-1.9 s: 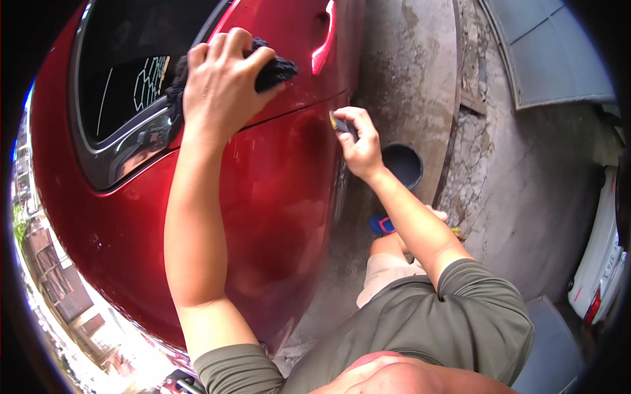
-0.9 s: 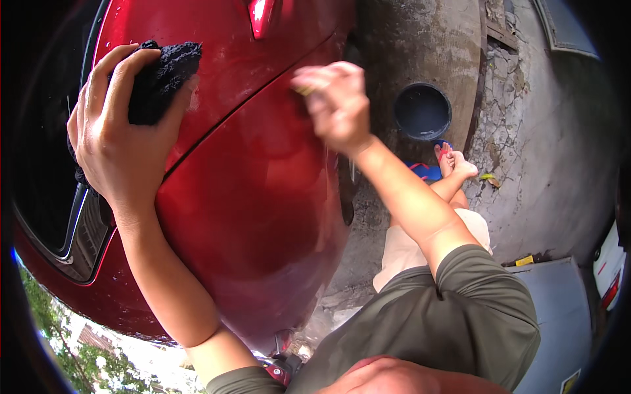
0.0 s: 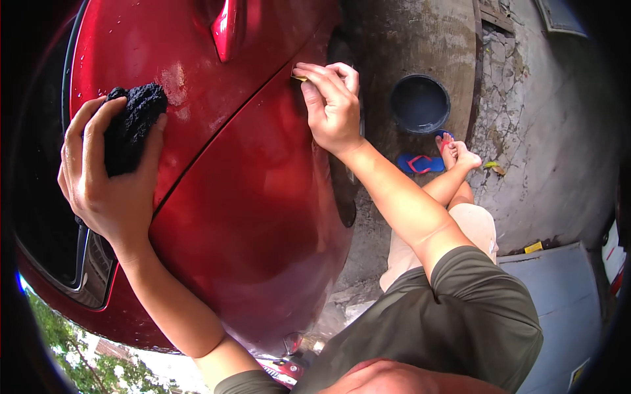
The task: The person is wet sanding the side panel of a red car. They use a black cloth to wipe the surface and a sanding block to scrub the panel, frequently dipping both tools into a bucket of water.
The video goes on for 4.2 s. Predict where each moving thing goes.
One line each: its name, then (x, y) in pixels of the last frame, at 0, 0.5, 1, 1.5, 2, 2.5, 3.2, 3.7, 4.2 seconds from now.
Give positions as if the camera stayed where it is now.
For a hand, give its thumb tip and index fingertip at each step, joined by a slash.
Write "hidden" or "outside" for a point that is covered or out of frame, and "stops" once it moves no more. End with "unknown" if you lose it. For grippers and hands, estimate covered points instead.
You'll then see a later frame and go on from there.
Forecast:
black cloth: (131, 128) (133, 128) (133, 123) (131, 124) (133, 119) (142, 120) (143, 113) (115, 142) (109, 146)
yellow sanding block with dark sandpaper: (303, 79) (271, 128) (257, 155) (285, 100) (305, 67) (306, 70) (308, 95) (279, 98) (285, 94)
left hand: (146, 120)/(118, 101) (146, 119)/(121, 101) (146, 114)/(122, 94) (146, 117)/(120, 96) (150, 112)/(122, 91) (164, 114)/(130, 94) (163, 107)/(133, 85) (123, 135)/(102, 111) (116, 141)/(93, 120)
right hand: (305, 85)/(298, 75) (279, 138)/(263, 119) (259, 180)/(226, 161) (288, 119)/(280, 85) (300, 83)/(303, 60) (311, 89)/(307, 60) (320, 105)/(301, 93) (290, 121)/(270, 115) (284, 109)/(273, 95)

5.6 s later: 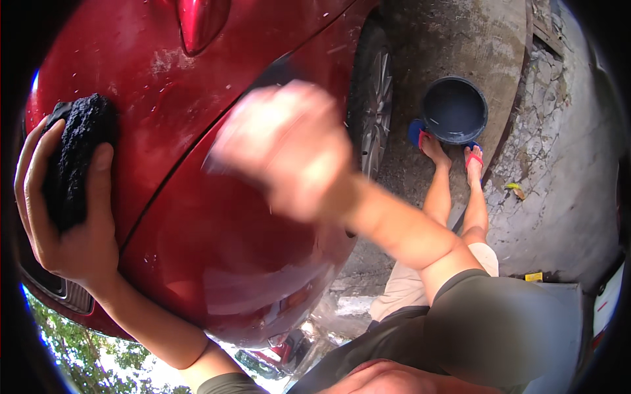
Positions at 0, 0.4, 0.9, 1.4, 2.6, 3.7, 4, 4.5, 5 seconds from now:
yellow sanding block with dark sandpaper: (251, 118) (288, 100) (270, 168) (291, 89) (456, 29) (354, 77) (391, 39) (304, 102) (398, 102)
right hand: (286, 126)/(256, 118) (291, 136)/(274, 111) (292, 187)/(257, 145) (276, 136)/(299, 67) (466, 17)/outside (334, 76)/(371, 91) (397, 53)/(399, 7) (289, 154)/(289, 97) (400, 105)/(398, 71)

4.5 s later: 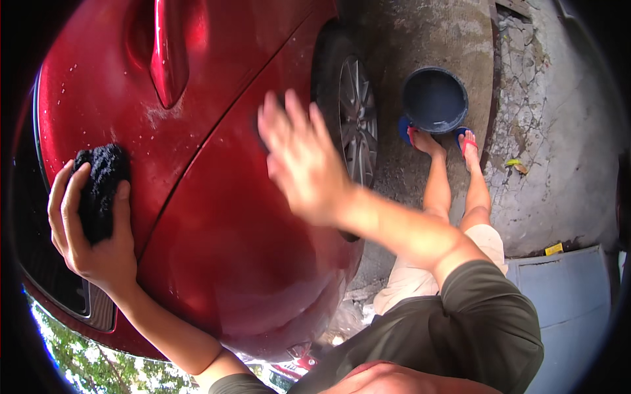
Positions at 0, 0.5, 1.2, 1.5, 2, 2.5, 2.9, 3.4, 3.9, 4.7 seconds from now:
black cloth: (100, 189) (100, 187) (102, 179) (333, 236) (419, 100) (473, 161) (494, 162) (476, 166) (437, 119) (451, 109)
yellow sanding block with dark sandpaper: (275, 123) (360, 104) (409, 110) (471, 123) (432, 97) (471, 129) (502, 146) (476, 135) (441, 98) (462, 88)
left hand: (107, 183)/(80, 164) (107, 183)/(81, 162) (106, 181)/(71, 161) (332, 245)/(316, 200) (429, 110)/(408, 99) (480, 157)/(480, 157) (503, 154)/(504, 152) (479, 162)/(477, 159) (429, 117)/(433, 112) (449, 97)/(453, 98)
right hand: (271, 169)/(261, 121) (358, 107)/(356, 76) (412, 104)/(416, 96) (474, 121)/(480, 118) (438, 103)/(427, 93) (473, 133)/(466, 124) (501, 147)/(500, 141) (479, 133)/(475, 124) (437, 101)/(439, 97) (456, 85)/(454, 89)

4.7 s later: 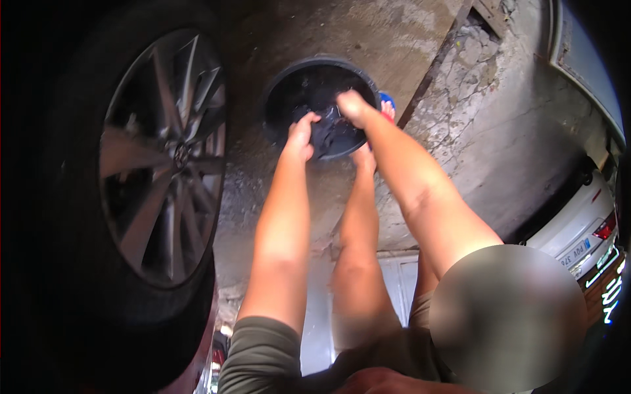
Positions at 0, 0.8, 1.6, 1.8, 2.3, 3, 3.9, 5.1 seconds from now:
yellow sanding block with dark sandpaper: (340, 104) (287, 279) hidden hidden hidden hidden hidden hidden
right hand: (332, 100)/(327, 104) (370, 275)/(191, 142) unknown

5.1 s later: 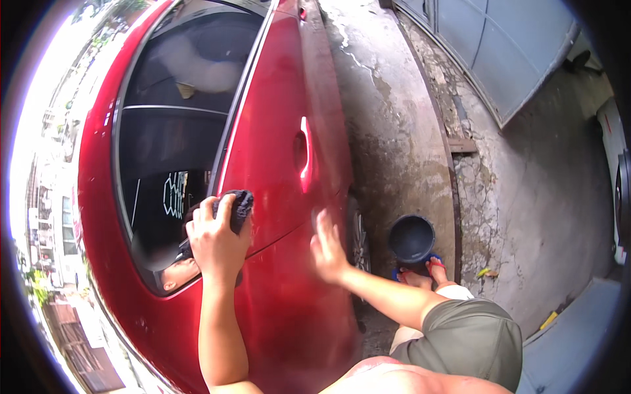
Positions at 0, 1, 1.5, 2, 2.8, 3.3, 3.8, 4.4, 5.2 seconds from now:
black cloth: (236, 209) (223, 210) (213, 213) (210, 213) (211, 209) (233, 205) (251, 208) (257, 205) (238, 210)
yellow sanding block with dark sandpaper: (323, 231) (335, 212) (337, 214) (339, 212) (337, 211) (339, 215) (331, 227) (339, 219) (305, 262)
left hand: (251, 220)/(239, 199) (225, 210)/(217, 194) (214, 210)/(204, 196) (212, 211)/(202, 195) (214, 206)/(202, 190) (234, 204)/(225, 187) (255, 206)/(246, 190) (263, 201)/(254, 186) (241, 205)/(230, 191)
right hand: (318, 235)/(329, 208) (331, 247)/(319, 227) (341, 235)/(329, 222) (341, 236)/(326, 229) (341, 229)/(334, 219) (338, 241)/(325, 231) (335, 245)/(321, 236) (336, 243)/(325, 228) (321, 280)/(307, 258)

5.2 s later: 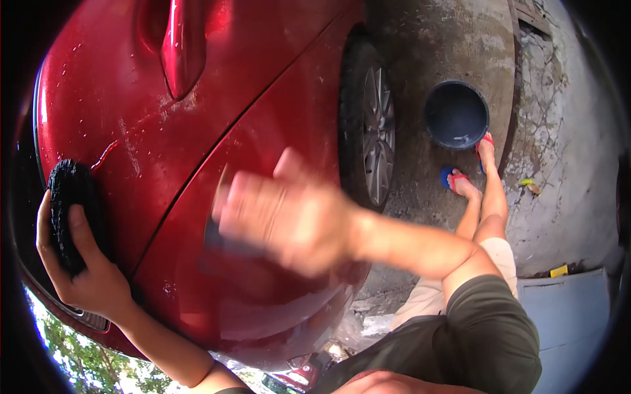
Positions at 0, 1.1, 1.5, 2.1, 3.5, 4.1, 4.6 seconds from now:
black cloth: (71, 214) (64, 222) (62, 224) (59, 210) (75, 198) (71, 207) (70, 211)
yellow sanding block with dark sandpaper: (235, 217) (281, 170) (288, 136) (317, 61) (337, 137) (292, 130) (298, 76)
right hand: (274, 242)/(233, 214) (318, 183)/(303, 125) (284, 166)/(282, 102) (283, 115)/(305, 52) (354, 151)/(339, 114) (308, 164)/(290, 110) (289, 147)/(299, 80)

